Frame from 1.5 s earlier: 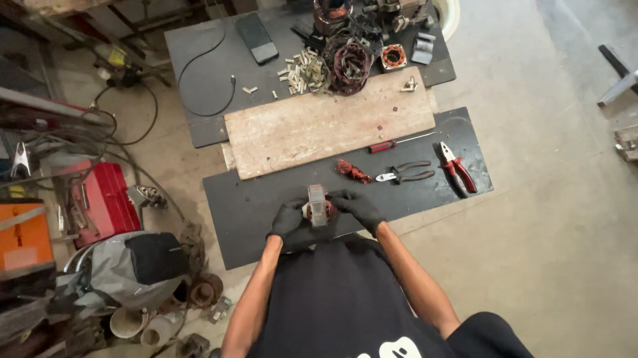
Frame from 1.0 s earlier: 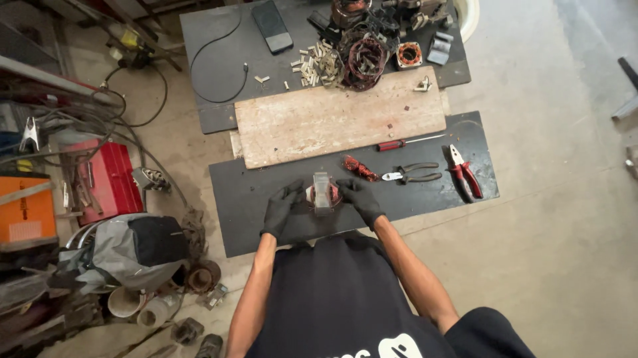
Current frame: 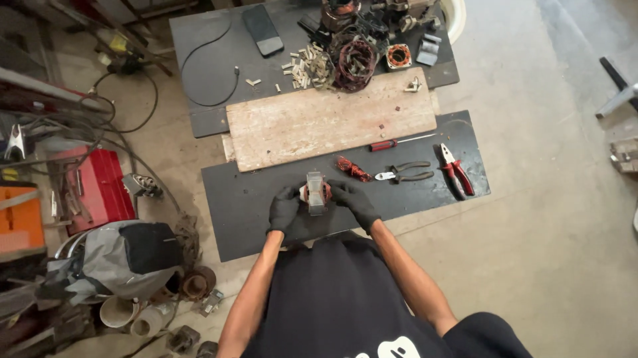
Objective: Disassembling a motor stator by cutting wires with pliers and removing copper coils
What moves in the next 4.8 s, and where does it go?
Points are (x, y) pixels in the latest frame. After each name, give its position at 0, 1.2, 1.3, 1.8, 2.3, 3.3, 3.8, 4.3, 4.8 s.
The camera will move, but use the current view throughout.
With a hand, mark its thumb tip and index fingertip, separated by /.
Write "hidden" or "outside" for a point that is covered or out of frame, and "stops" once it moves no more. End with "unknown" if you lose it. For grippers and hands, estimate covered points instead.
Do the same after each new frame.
left hand: (304, 193)/(302, 186) (304, 191)/(307, 188) (303, 193)/(306, 190) (314, 187)/(315, 180) (304, 180)/(301, 183) (296, 184)/(296, 180) (308, 185)/(308, 180) (310, 188)/(312, 182) (299, 188)/(291, 186)
right hand: (329, 188)/(328, 183) (329, 188)/(325, 188) (329, 187)/(327, 189) (327, 201)/(329, 199) (330, 197)/(329, 190) (323, 196)/(321, 185) (328, 190)/(326, 185) (331, 186)/(328, 184) (318, 199)/(319, 191)

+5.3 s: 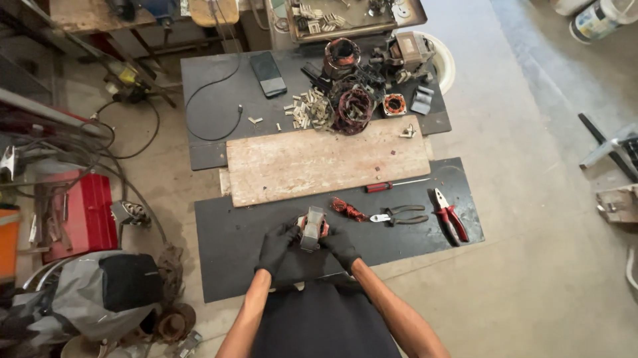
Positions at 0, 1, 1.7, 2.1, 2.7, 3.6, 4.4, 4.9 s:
thick wound copper wire bundle: (349, 209) (349, 209) (349, 209) (349, 209) (349, 209) (349, 209) (345, 209) (360, 201)
black-handled cutting pliers: (398, 216) (398, 216) (393, 215) (397, 216) (393, 227) (396, 232) hidden hidden
left hand: (304, 223)/(301, 221) (302, 234)/(300, 227) (301, 227)/(294, 219) (380, 239)/(375, 232) (367, 231)/(365, 240) (349, 222)/(345, 230) (374, 250)/(372, 245) (365, 228)/(337, 193)
right hand: (318, 234)/(317, 226) (355, 235)/(354, 229) (409, 222)/(408, 204) (404, 229)/(403, 209) (411, 232)/(395, 228) (408, 246)/(412, 238) (361, 207)/(354, 192) (373, 213)/(369, 225)

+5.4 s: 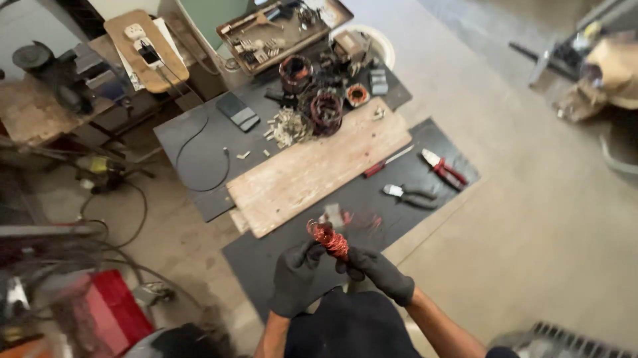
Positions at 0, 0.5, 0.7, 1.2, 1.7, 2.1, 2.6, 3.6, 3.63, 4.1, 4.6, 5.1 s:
thick wound copper wire bundle: (330, 240) (326, 338) outside outside outside outside outside outside outside outside outside outside
left hand: (320, 249)/(326, 245) outside/(344, 325) outside outside outside outside outside outside outside outside outside outside
right hand: (350, 252)/(339, 266) (336, 351)/outside outside outside outside outside outside outside outside outside outside outside

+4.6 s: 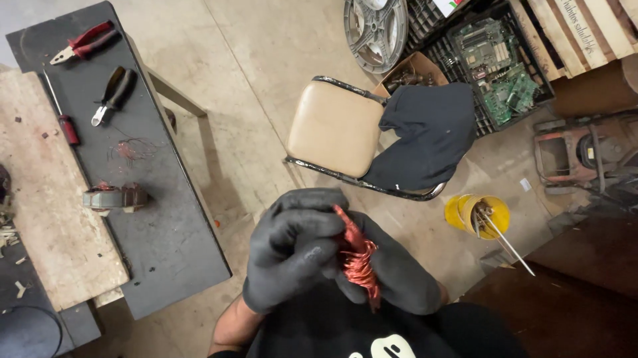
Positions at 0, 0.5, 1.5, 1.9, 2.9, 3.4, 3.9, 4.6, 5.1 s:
thick wound copper wire bundle: (358, 259) (344, 245) (355, 263) (358, 222) hidden hidden hidden hidden hidden
thin loose copper wire strands: (131, 150) (131, 150) (131, 150) (131, 150) (131, 150) (131, 150) (131, 150) (131, 150) (86, 93)
left hand: (326, 236)/(332, 228) (303, 270)/(274, 225) (357, 301)/(344, 228) (349, 214)/(351, 194) (314, 216)/(306, 223) (347, 188)/(339, 191) (324, 191)/(322, 193) (147, 148)/(161, 166) (87, 79)/(81, 103)
right hand: (339, 246)/(322, 222) (368, 256)/(367, 211) (328, 244)/(320, 217) (342, 236)/(333, 215) (448, 219)/(446, 219) (415, 212)/(413, 213) (394, 217)/(396, 218) (223, 88)/(228, 84) (98, 73)/(101, 75)

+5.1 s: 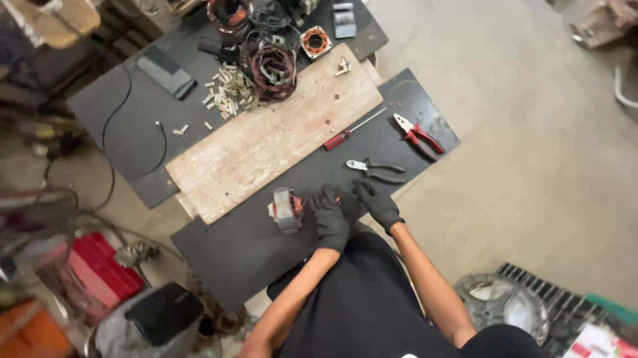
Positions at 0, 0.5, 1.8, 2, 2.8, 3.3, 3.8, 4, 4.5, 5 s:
thin loose copper wire strands: (336, 200) hidden (289, 190) (295, 189) hidden hidden hidden hidden (321, 195) (329, 206)
left hand: (348, 202)/(324, 187) (335, 192)/(334, 190) (276, 191)/(279, 183) (281, 184)/(286, 177) (309, 172)/(290, 161) (276, 207)/(260, 189) (312, 195)/(322, 184) (326, 188)/(321, 191) (325, 188)/(323, 191) (335, 200)/(331, 193)
right hand: (354, 186)/(352, 181) (332, 191)/(320, 156) (305, 182)/(297, 190) (307, 177)/(307, 179) (305, 168)/(300, 172) (322, 147)/(333, 174) (321, 143)/(340, 162) (323, 146)/(336, 168) (332, 173)/(321, 145) (335, 204)/(334, 190)

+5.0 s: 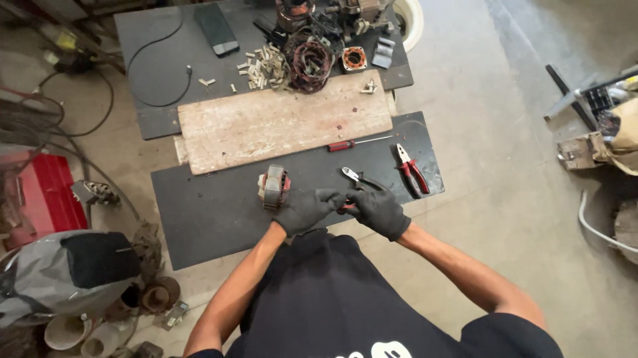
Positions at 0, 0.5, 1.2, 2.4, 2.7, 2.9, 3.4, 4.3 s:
thin loose copper wire strands: (345, 206) (339, 213) (339, 206) (341, 204) (344, 215) (338, 214) (339, 204) (367, 172)
left hand: (339, 206)/(338, 198) (331, 206)/(324, 217) (338, 215)/(334, 208) (332, 205)/(330, 207) (338, 219)/(337, 214) (324, 226)/(330, 224) (328, 204)/(325, 212) (309, 171)/(325, 176)
right hand: (338, 210)/(343, 197) (342, 213)/(335, 193) (349, 213)/(345, 208) (340, 199)/(355, 211) (345, 205)/(352, 222) (344, 225)/(344, 208) (346, 198)/(346, 214) (383, 166)/(392, 190)

